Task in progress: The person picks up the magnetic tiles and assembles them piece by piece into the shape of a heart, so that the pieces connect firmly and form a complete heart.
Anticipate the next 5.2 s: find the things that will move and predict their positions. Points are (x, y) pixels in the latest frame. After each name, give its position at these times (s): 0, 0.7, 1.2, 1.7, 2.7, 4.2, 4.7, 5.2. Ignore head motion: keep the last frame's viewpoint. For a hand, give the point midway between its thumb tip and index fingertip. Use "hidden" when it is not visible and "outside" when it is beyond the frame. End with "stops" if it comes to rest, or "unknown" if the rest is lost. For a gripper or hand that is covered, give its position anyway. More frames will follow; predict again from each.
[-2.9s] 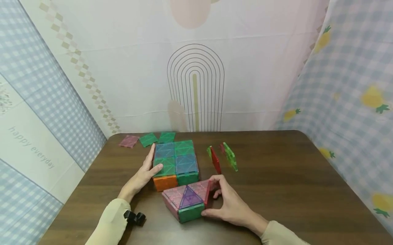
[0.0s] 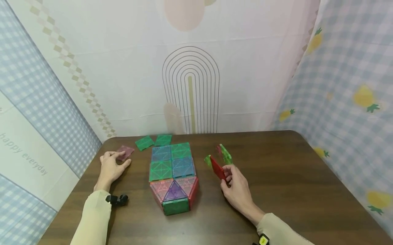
red tile panel with lime tip: (216, 167) (239, 197) (241, 203) (243, 204) (246, 210) (245, 206) stops
lime tile panel with pink tip: (225, 154) (225, 154) (225, 154) (225, 154) (225, 154) (227, 157) (229, 156) (241, 165)
pink square magnetic tile: (125, 152) (124, 158) (122, 133) (179, 146) (226, 198) (222, 196) stops
left hand: (129, 156) (126, 155) (127, 133) (181, 148) (229, 200) (224, 197) stops
right hand: (224, 175) (253, 196) (255, 200) (258, 202) (259, 206) (232, 163) (236, 162) (251, 166)

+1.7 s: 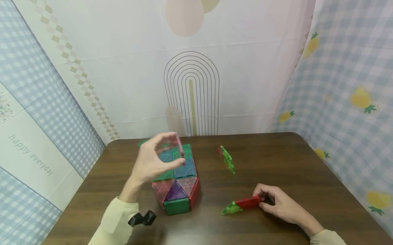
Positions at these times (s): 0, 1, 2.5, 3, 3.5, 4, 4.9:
lime tile panel with pink tip: (227, 159) (227, 159) (227, 158) (229, 156) (241, 166) (241, 180) (239, 182)
pink square magnetic tile: (180, 146) (226, 198) (222, 196) (223, 195) (223, 195) (223, 195) (225, 197)
left hand: (182, 148) (229, 200) (224, 198) (225, 197) (226, 196) (227, 196) (228, 183)
right hand: (257, 202) (258, 206) (232, 164) (236, 163) (251, 167) (251, 178) (248, 181)

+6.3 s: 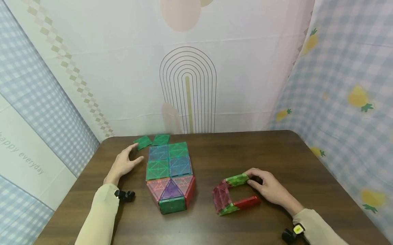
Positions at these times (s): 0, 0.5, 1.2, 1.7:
green square magnetic tile: (142, 142) (139, 149) (134, 143) hidden
left hand: (142, 150) (140, 151) (132, 143) unknown

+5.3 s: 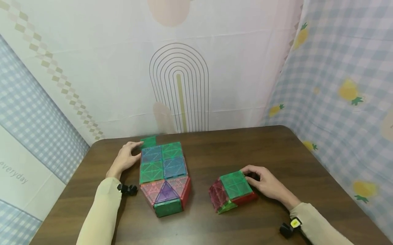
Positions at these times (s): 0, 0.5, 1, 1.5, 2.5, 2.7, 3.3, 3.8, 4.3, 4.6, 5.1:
green square magnetic tile: (149, 142) (137, 153) (132, 156) (129, 156) (146, 134) (177, 147) (244, 177) (248, 178) (251, 177) (254, 176) (252, 184)
left hand: (145, 147) (138, 155) (135, 156) (130, 154) (143, 133) (172, 144) (242, 172) (252, 176) (248, 180) (246, 180) (242, 181)
right hand: (243, 176) (242, 176) (247, 174) (249, 177) (248, 184) (248, 184) (248, 183) (251, 180) (252, 178) (255, 177) (254, 185)

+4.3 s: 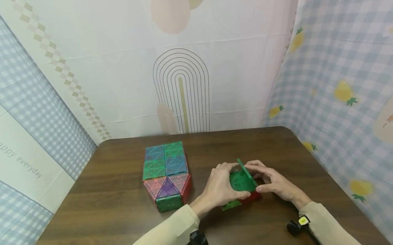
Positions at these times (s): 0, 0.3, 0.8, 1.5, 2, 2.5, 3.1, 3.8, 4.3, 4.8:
pink square magnetic tile: (217, 193) (217, 193) (217, 193) (217, 193) (217, 193) (217, 193) (217, 193) (219, 191) (222, 191) (229, 194)
green square magnetic tile: (247, 174) (250, 173) (248, 181) (250, 183) hidden hidden hidden hidden hidden hidden
left hand: (246, 178) (244, 178) (240, 178) (242, 180) (239, 172) (171, 142) (153, 152) unknown

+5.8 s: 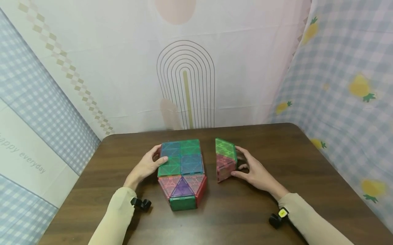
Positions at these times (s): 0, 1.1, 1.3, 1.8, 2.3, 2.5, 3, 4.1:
green and blue square tile box: (181, 158) (186, 157) (186, 157) (192, 157) (195, 162) (199, 164) (213, 164) hidden
pink and purple trapezoid tile box: (182, 191) (187, 191) (188, 191) (200, 187) (222, 176) (231, 171) (239, 150) hidden
lime tile panel with pink tip: (225, 154) (216, 154) (216, 154) (219, 148) (209, 138) (205, 137) (198, 139) hidden
pink square magnetic tile: (225, 173) (219, 173) (219, 173) (226, 163) hidden hidden hidden hidden
left hand: (167, 151) (173, 150) (173, 150) (175, 152) (169, 159) (176, 168) (197, 187) unknown
right hand: (235, 159) (209, 196) (207, 197) (215, 187) (238, 172) (246, 169) (250, 156) unknown

